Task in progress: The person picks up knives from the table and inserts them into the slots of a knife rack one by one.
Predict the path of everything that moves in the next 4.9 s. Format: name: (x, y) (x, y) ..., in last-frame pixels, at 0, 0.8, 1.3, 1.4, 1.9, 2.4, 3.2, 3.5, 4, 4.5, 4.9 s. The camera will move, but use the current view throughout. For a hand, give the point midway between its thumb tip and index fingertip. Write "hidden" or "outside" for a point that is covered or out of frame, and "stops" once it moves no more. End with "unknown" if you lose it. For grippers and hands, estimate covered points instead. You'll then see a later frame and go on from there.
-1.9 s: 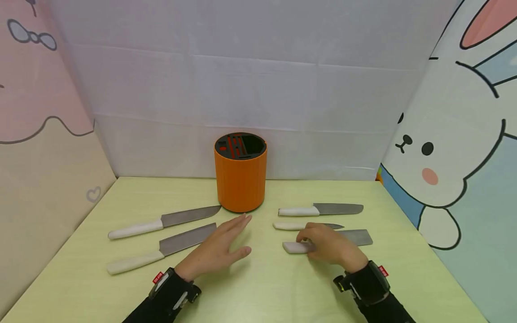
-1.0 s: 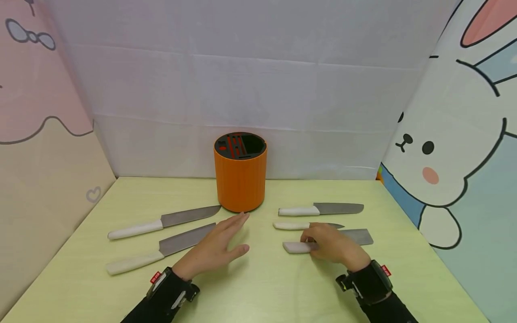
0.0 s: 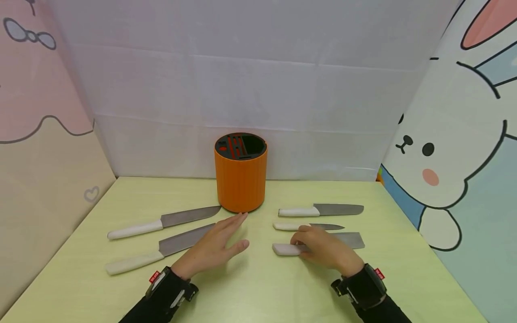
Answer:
white-handled cleaver knife: (313, 246) (297, 236) (288, 221) (287, 219) (283, 206) (274, 205) (270, 204) stops
left hand: (246, 228) (246, 224) (245, 215) (245, 214) (241, 209) (241, 209) unknown
right hand: (294, 251) (283, 233) (277, 218) (276, 215) (274, 200) (269, 196) (270, 193) (268, 194) (266, 198) (268, 198) (267, 194)

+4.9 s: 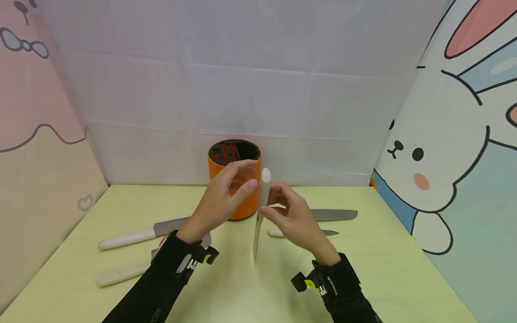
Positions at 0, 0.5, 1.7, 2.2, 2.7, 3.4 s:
white-handled cleaver knife: (261, 212) (263, 207) (260, 211) (260, 207) (260, 196) (254, 142)
left hand: (255, 174) (268, 170) (266, 181) (264, 178) (263, 165) (257, 118)
right hand: (260, 201) (261, 196) (258, 202) (258, 200) (264, 195) (269, 192)

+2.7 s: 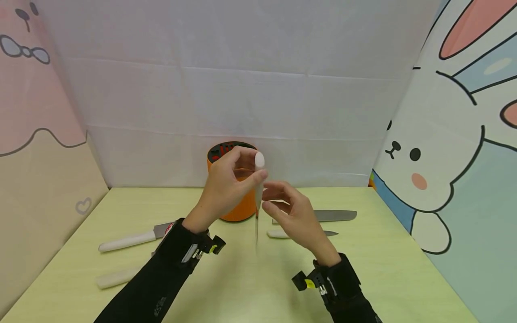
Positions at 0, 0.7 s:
white-handled cleaver knife: (258, 196) (252, 142)
left hand: (262, 166) (255, 119)

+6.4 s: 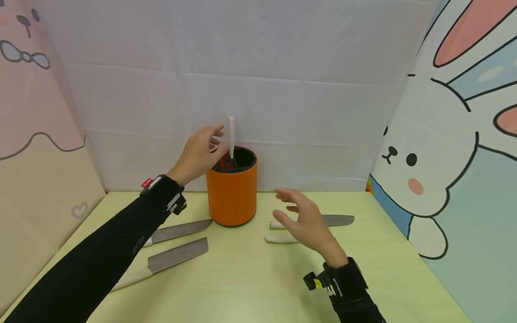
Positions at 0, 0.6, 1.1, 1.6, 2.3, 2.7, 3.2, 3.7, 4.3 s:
left hand: (225, 137) (229, 178) (226, 212) (226, 228) stops
right hand: (273, 202) (291, 208) (298, 217) (299, 223) (292, 230) (288, 236) (286, 239) (286, 241) (282, 236)

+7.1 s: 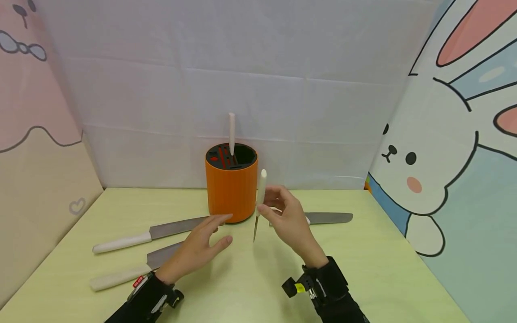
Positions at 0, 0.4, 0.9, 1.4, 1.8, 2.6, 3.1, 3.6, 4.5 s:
small white-handled paring knife: (259, 204) (260, 203) (258, 205) (257, 206) (257, 206) (258, 207) (258, 207) (258, 201) (241, 151)
left hand: (232, 227) (231, 225) (230, 214) (246, 193) (256, 182) (260, 183) (262, 184) (260, 179) (242, 119)

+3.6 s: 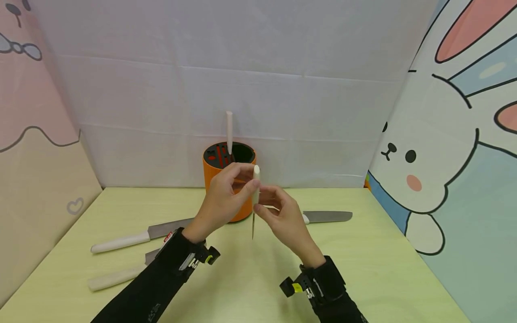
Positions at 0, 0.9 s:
small white-handled paring knife: (255, 200) (238, 149)
left hand: (257, 177) (238, 117)

